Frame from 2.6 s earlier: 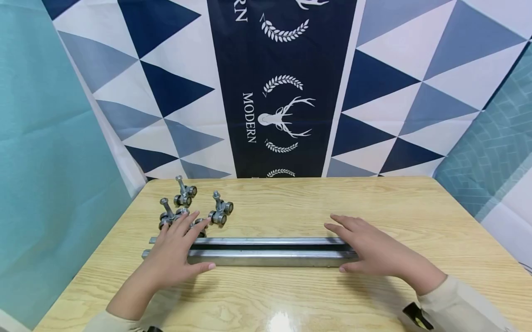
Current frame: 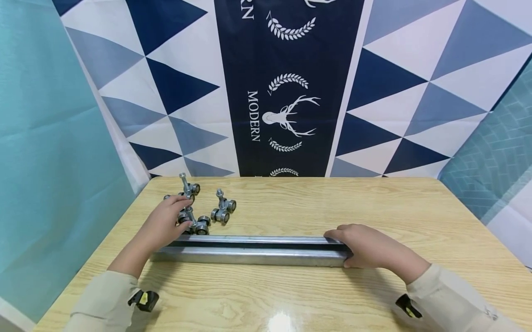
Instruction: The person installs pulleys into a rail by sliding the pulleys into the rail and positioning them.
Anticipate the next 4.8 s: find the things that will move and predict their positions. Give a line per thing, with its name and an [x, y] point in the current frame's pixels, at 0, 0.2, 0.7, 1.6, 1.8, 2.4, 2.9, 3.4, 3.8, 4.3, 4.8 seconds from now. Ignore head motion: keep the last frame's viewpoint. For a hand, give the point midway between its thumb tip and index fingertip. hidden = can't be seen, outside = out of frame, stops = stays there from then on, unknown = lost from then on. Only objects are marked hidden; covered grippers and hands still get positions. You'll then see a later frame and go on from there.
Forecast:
four-wheel metal pulley with bolt: [195, 225] [195, 225] [195, 224] [196, 226] [194, 224] [180, 222] [173, 223] [159, 230] [145, 238] [133, 241] [133, 243]
left hand: [200, 213] [201, 212] [202, 213] [200, 213] [198, 212] [186, 210] [176, 209] [159, 217] [145, 224] [134, 228] [134, 232]

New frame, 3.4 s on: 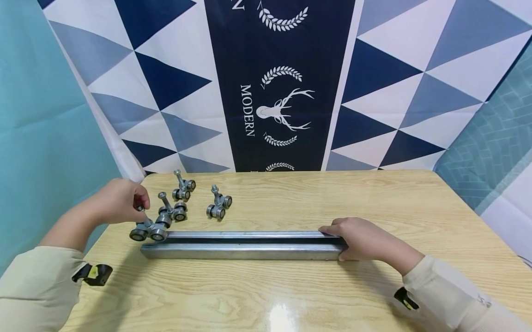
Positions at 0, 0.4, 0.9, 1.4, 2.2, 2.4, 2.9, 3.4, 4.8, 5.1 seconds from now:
four-wheel metal pulley with bolt: [150, 228] [136, 236] [125, 239] [127, 241] [139, 243] [141, 243] [142, 244] [151, 242] [169, 240] [171, 240]
left hand: [153, 214] [139, 221] [128, 226] [129, 230] [145, 232] [148, 232] [149, 232] [158, 233] [174, 231] [175, 231]

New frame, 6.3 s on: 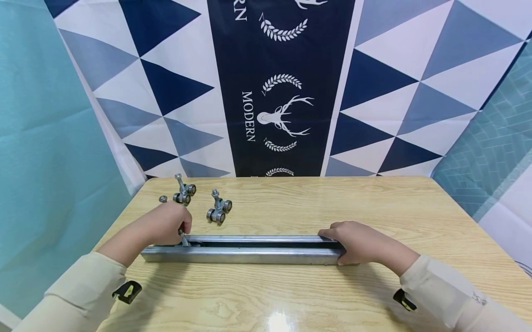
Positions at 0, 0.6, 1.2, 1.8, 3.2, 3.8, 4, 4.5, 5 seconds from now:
four-wheel metal pulley with bolt: [185, 242] [192, 242] [201, 243] [211, 243] [232, 243] [241, 243] [244, 243] [251, 244] [258, 243]
left hand: [189, 234] [196, 235] [206, 236] [216, 236] [238, 236] [248, 237] [251, 238] [256, 237] [263, 237]

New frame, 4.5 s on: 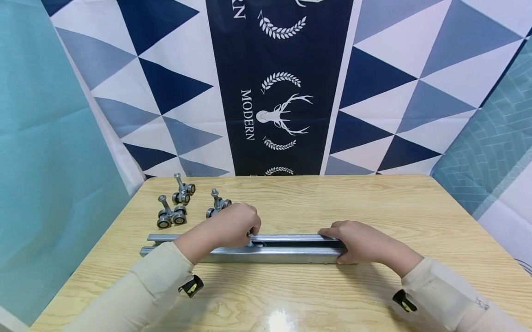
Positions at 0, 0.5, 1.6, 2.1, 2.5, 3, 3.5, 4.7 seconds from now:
four-wheel metal pulley with bolt: [250, 243] [258, 242] [269, 243] [272, 243] [277, 242] [286, 242] [295, 243] [314, 243]
left hand: [256, 236] [262, 235] [272, 234] [277, 235] [283, 235] [294, 235] [303, 236] [322, 235]
right hand: [337, 247] [337, 248] [353, 248] [357, 249] stops

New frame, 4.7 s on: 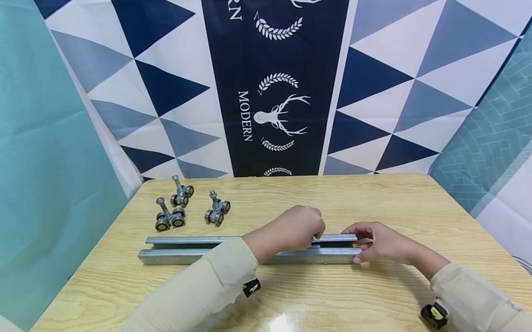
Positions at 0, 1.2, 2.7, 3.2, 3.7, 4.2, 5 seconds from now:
four-wheel metal pulley with bolt: [313, 243] [330, 245] [326, 240] stops
left hand: [320, 236] [335, 237] [328, 229] [306, 226] [278, 226] [255, 224] [238, 210]
right hand: [357, 247] [357, 248] [347, 249] [345, 247] [341, 247] [343, 249] [345, 253]

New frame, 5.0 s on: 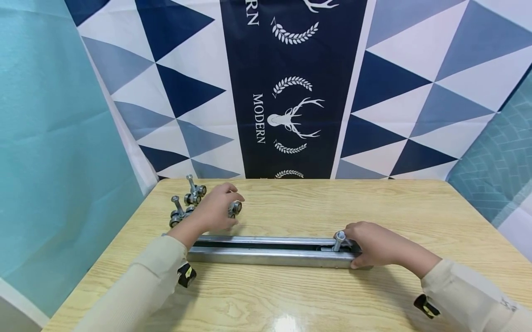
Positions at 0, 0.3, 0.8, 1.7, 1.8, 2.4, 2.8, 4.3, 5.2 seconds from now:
four-wheel metal pulley with bolt: [232, 208] [232, 208] [229, 211] [230, 211] [230, 211] [220, 212] [215, 214] [163, 236] [140, 239]
left hand: [250, 211] [249, 205] [244, 199] [239, 199] [238, 200] [230, 201] [223, 203] [165, 224] [140, 227]

